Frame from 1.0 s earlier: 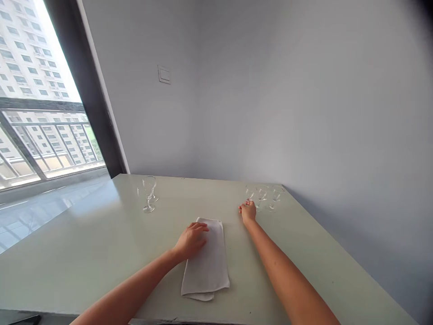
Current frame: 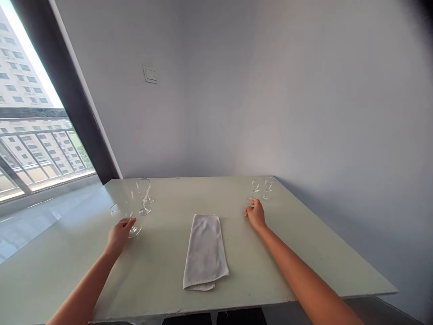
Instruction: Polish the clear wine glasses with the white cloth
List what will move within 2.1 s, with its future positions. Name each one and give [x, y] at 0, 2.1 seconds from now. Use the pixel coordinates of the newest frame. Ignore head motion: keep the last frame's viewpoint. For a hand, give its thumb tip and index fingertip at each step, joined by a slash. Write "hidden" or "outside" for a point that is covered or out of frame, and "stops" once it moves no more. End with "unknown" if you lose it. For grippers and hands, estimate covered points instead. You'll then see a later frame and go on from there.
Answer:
right hand: [249, 208]/[250, 199] [257, 192]/[257, 192]

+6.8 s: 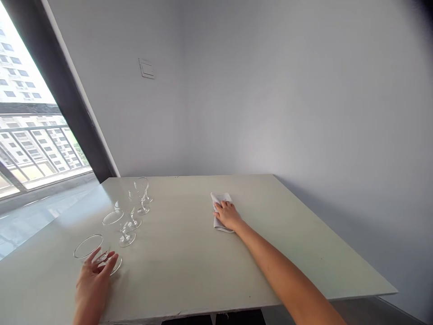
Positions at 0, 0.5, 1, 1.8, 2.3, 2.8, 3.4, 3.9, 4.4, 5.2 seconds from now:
white cloth: [223, 210] hidden hidden [212, 228] [210, 229] [210, 225] [229, 196] [212, 221] [198, 220] [200, 222]
clear wine glass: hidden [173, 212] [196, 210] [205, 216] [205, 215] [207, 214] [194, 204] [210, 220] [207, 205] [189, 210]

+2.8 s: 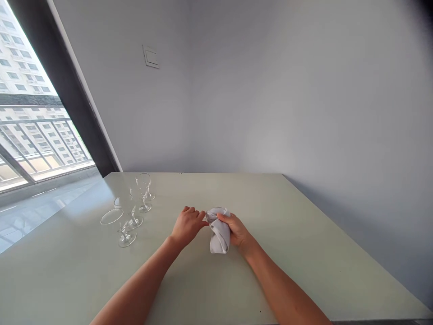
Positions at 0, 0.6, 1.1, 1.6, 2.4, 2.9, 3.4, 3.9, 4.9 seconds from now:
white cloth: [219, 231] [240, 199] [221, 226] [205, 225] [207, 226] [207, 233] [207, 233] [207, 233] [196, 242]
clear wine glass: [214, 217] [200, 205] [217, 223] [214, 206] [194, 211] [180, 200] [247, 188] [271, 184] [269, 188]
left hand: [209, 224]/[205, 219] [198, 211]/[199, 220] [207, 229]/[211, 231] [208, 222]/[209, 219] [200, 208]/[194, 201] [189, 205]/[176, 196] [211, 224]/[208, 210] [210, 224]/[209, 211] [103, 244]/[81, 246]
right hand: [219, 215]/[215, 216] [234, 204]/[234, 200] [226, 203]/[224, 213] [210, 215]/[206, 213] [212, 224]/[207, 223] [205, 217]/[207, 208] [242, 195]/[242, 196] [263, 192]/[266, 194] [198, 223]/[206, 218]

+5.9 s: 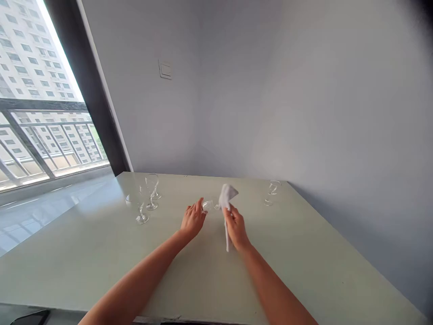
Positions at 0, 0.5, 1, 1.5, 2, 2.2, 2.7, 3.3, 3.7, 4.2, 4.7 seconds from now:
white cloth: [227, 203] [212, 222] [219, 227] [220, 223] [210, 212] [215, 210] [210, 221] [208, 228] [202, 224] [217, 247] [217, 247]
clear wine glass: [208, 207] [212, 215] [214, 224] [217, 219] [206, 212] [212, 215] [214, 207] [203, 210] [195, 207] [184, 201] [210, 207]
left hand: [203, 210]/[202, 200] [206, 218]/[211, 208] [212, 221]/[213, 232] [213, 223]/[213, 216] [199, 219]/[196, 225] [208, 226]/[206, 230] [206, 218]/[209, 211] [206, 211]/[208, 206] [199, 205]/[204, 212] [186, 198]/[182, 196] [212, 218]/[204, 203]
right hand: [227, 210]/[223, 207] [217, 216]/[213, 220] [223, 223]/[221, 230] [222, 226]/[223, 232] [214, 225]/[211, 216] [215, 217]/[211, 216] [215, 214]/[208, 213] [213, 216]/[210, 224] [210, 228]/[204, 218] [211, 224]/[211, 226] [217, 210]/[217, 212]

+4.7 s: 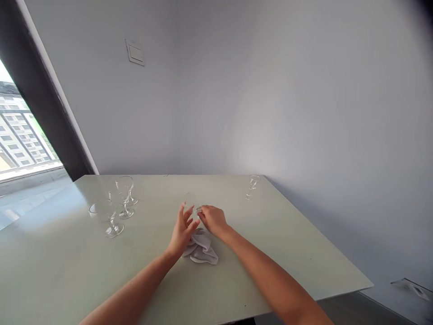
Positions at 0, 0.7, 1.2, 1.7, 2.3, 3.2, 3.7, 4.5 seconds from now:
white cloth: [202, 249] [202, 249] [202, 249] [188, 243] [212, 234] [204, 229] [210, 230] [208, 233]
clear wine glass: [106, 218] [106, 218] [106, 218] [106, 218] [121, 209] [199, 218] [202, 221] [202, 223]
clear wine glass: [194, 209] [243, 185] stops
left hand: [197, 220]/[188, 204] [202, 230]/[206, 226] [201, 229]/[204, 222] [120, 218]/[106, 218] [133, 221]/[123, 213] [191, 222]/[197, 211] [197, 229]/[196, 228] [197, 228]/[193, 230]
right hand: [201, 211]/[202, 212] [240, 192]/[239, 194] [236, 198]/[236, 199] [192, 238]/[198, 241] [219, 213]/[225, 223] [205, 220]/[203, 226] [209, 224]/[209, 228] [207, 230]/[205, 230]

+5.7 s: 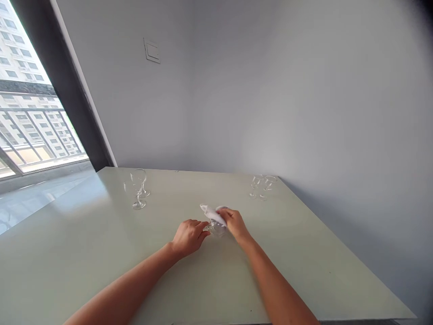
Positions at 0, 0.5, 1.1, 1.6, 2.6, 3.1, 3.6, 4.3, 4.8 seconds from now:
white cloth: [214, 217] [209, 218] [214, 220] [207, 221] [200, 247] [196, 262] stops
clear wine glass: [214, 227] [210, 209] [195, 212] [193, 215] [180, 199] [210, 220] [239, 189] [244, 186] [244, 186]
left hand: [207, 232]/[208, 227] [200, 220]/[203, 207] [195, 211]/[199, 204] [195, 210]/[196, 209] [190, 207]/[177, 196] [213, 232]/[204, 213] [209, 226]/[206, 212] stops
right hand: [219, 210]/[214, 216] [211, 216]/[202, 215] [220, 210]/[216, 215] [211, 220]/[211, 206] unknown

